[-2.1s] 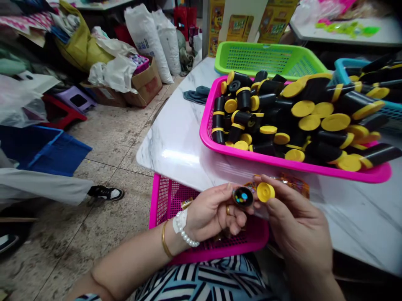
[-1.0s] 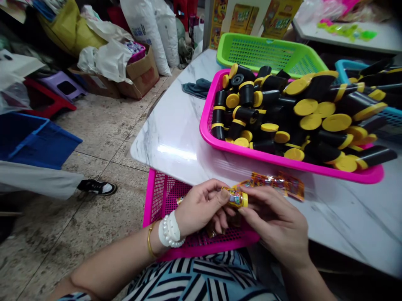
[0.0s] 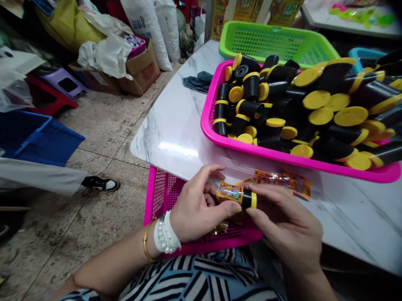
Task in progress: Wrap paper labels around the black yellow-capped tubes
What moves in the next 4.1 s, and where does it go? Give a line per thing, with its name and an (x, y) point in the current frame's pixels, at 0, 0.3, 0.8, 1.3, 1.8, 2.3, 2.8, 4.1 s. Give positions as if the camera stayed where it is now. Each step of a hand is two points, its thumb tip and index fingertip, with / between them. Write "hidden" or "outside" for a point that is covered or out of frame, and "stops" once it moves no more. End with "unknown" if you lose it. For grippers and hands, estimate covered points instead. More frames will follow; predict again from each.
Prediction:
black tube: (241, 197) (237, 199) (240, 207) (231, 215) (231, 220) (238, 223) (242, 220) (336, 124)
yellow tube cap: (254, 200) (249, 203) (251, 211) (243, 217) (243, 226) (248, 227) (255, 225) (359, 131)
printed yellow label sleeve: (229, 193) (228, 196) (233, 203) (222, 212) (225, 218) (230, 220) (239, 219) (332, 114)
left hand: (243, 204)/(227, 177) (241, 205)/(242, 193) (243, 219)/(245, 196) (241, 227)/(240, 210) (240, 239)/(238, 216) (240, 238)/(236, 216) (248, 240)/(254, 209) (339, 134)/(385, 121)
right hand: (249, 208)/(250, 190) (246, 209)/(247, 191) (251, 211)/(247, 199) (246, 213)/(239, 207) (242, 234)/(241, 220) (248, 233)/(248, 225) (250, 232)/(252, 220) (334, 143)/(349, 127)

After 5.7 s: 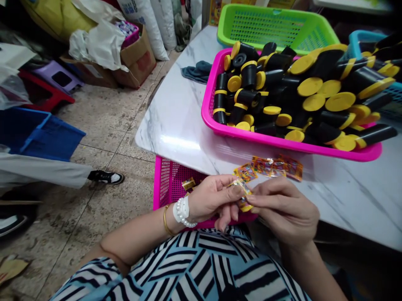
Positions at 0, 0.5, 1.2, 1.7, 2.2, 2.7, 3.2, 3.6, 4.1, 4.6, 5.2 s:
printed yellow label sleeve: (246, 173) (246, 173) (243, 172) (240, 202) (237, 192) (221, 195) (216, 193) (215, 191) (232, 205) (231, 196) (239, 150)
left hand: (245, 188)/(243, 197) (247, 189)/(241, 196) (221, 194)/(217, 193) (246, 205)/(240, 213) (221, 197)/(218, 207) (219, 197)/(210, 197) (213, 192)/(208, 190) (215, 191)/(210, 181) (232, 201)/(224, 189) (224, 195)/(215, 186) (241, 149)/(235, 152)
right hand: (249, 203)/(250, 197) (246, 200)/(249, 193) (247, 177)/(244, 176) (259, 205)/(262, 190) (244, 193)/(245, 200) (228, 199)/(227, 205) (235, 174)/(232, 175) (272, 210)/(269, 210) (246, 212)/(240, 208) (244, 195)/(239, 199) (308, 115)/(304, 115)

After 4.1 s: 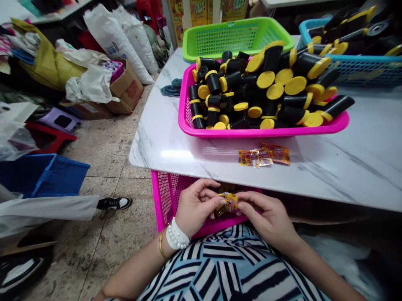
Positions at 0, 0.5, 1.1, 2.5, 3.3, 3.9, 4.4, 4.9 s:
printed yellow label sleeve: (227, 202) (222, 195) (213, 147) (218, 164) (222, 168) (222, 181) (225, 186) (225, 190)
black yellow-capped tube: hidden hidden hidden (241, 163) (239, 169) (230, 182) (232, 188) (231, 192)
left hand: (226, 198)/(218, 188) (214, 193)/(208, 187) (212, 147)/(216, 151) (218, 162)/(215, 164) (217, 165)/(219, 171) (239, 190)/(235, 177) (235, 192)/(234, 182) (235, 201)/(233, 187)
right hand: (241, 206)/(236, 204) (235, 190)/(233, 195) (263, 106)/(260, 106) (245, 168)/(246, 153) (240, 178)/(243, 161) (237, 191)/(235, 170) (241, 197)/(239, 182) (240, 201)/(237, 185)

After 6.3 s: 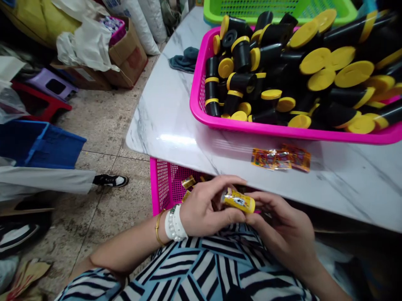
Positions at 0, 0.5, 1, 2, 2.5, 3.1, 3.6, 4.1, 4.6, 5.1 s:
printed yellow label sleeve: (237, 200) (234, 203) (221, 204) hidden hidden hidden hidden hidden hidden hidden
black yellow-capped tube: (240, 201) (237, 206) (222, 206) hidden hidden hidden hidden hidden hidden hidden
printed yellow label sleeve: hidden hidden hidden (262, 183) (261, 186) (254, 178) (234, 173) (237, 155) (244, 159) (244, 164)
black yellow-capped tube: (398, 39) (398, 39) (398, 39) (398, 39) (398, 39) (398, 39) (398, 39) outside (271, 162) (261, 170)
left hand: (248, 216)/(246, 193) (241, 204)/(236, 205) (228, 200)/(220, 194) (247, 172)/(242, 178) (248, 190)/(251, 186) (244, 182)/(245, 187) (238, 170)/(230, 175) (236, 152)/(229, 155) (242, 152)/(236, 156) (240, 156)/(236, 161)
right hand: (245, 216)/(246, 200) (244, 214)/(243, 205) (248, 201)/(248, 182) (267, 177)/(265, 193) (265, 181)/(261, 197) (261, 180)/(256, 191) (382, 76)/outside (373, 78)/outside (271, 169)/(271, 151) unknown

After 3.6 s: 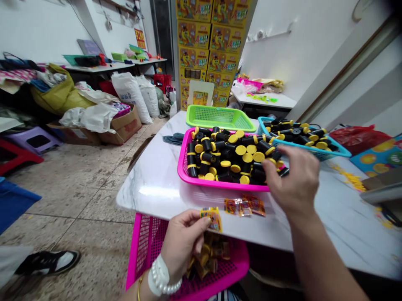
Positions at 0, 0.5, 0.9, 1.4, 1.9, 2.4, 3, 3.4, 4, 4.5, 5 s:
printed yellow label sleeve: (212, 220) (212, 206) (217, 208) (218, 212) (213, 219) (213, 226) (216, 228) (217, 228) (218, 227) (221, 240) (209, 251)
black yellow-capped tube: (266, 149) (267, 150) (234, 209) (229, 216) (223, 223) (217, 227) (219, 229) (219, 229) (220, 227) (224, 242) (211, 255)
left hand: (213, 217)/(210, 224) (211, 203)/(207, 206) (214, 202)/(212, 206) (213, 205)/(213, 211) (222, 228)/(216, 217) (223, 228)/(222, 222) (223, 235)/(222, 216) (226, 236)/(225, 223) (225, 230)/(221, 226) (218, 233)/(219, 244) (214, 244)/(216, 259)
right hand: (264, 163)/(275, 149) (262, 164)/(268, 144) (235, 214)/(232, 201) unknown

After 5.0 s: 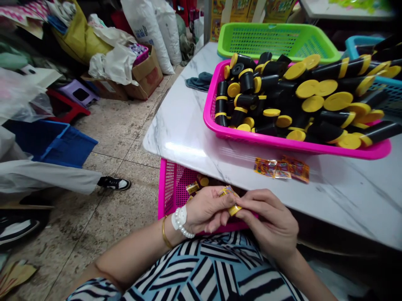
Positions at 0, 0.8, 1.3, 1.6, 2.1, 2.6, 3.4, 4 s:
printed yellow label sleeve: hidden (257, 171) (261, 184) (261, 183) (255, 180) (249, 179) (248, 170) (246, 173)
black yellow-capped tube: (335, 119) (335, 119) (335, 119) (335, 119) (335, 119) (335, 119) (334, 129) (270, 180)
left hand: (238, 196)/(236, 208) (243, 184)/(236, 180) (252, 170)/(247, 175) (250, 189)/(248, 186) (242, 182)/(241, 176) (246, 184)/(243, 183) (250, 167)/(245, 171) (247, 168)/(240, 173)
right hand: (241, 210)/(239, 203) (262, 179)/(259, 178) (264, 181)/(267, 198) (263, 186)/(265, 203) (260, 183)/(259, 196) (252, 185)/(251, 199) (312, 135)/(332, 130) (268, 186)/(273, 173)

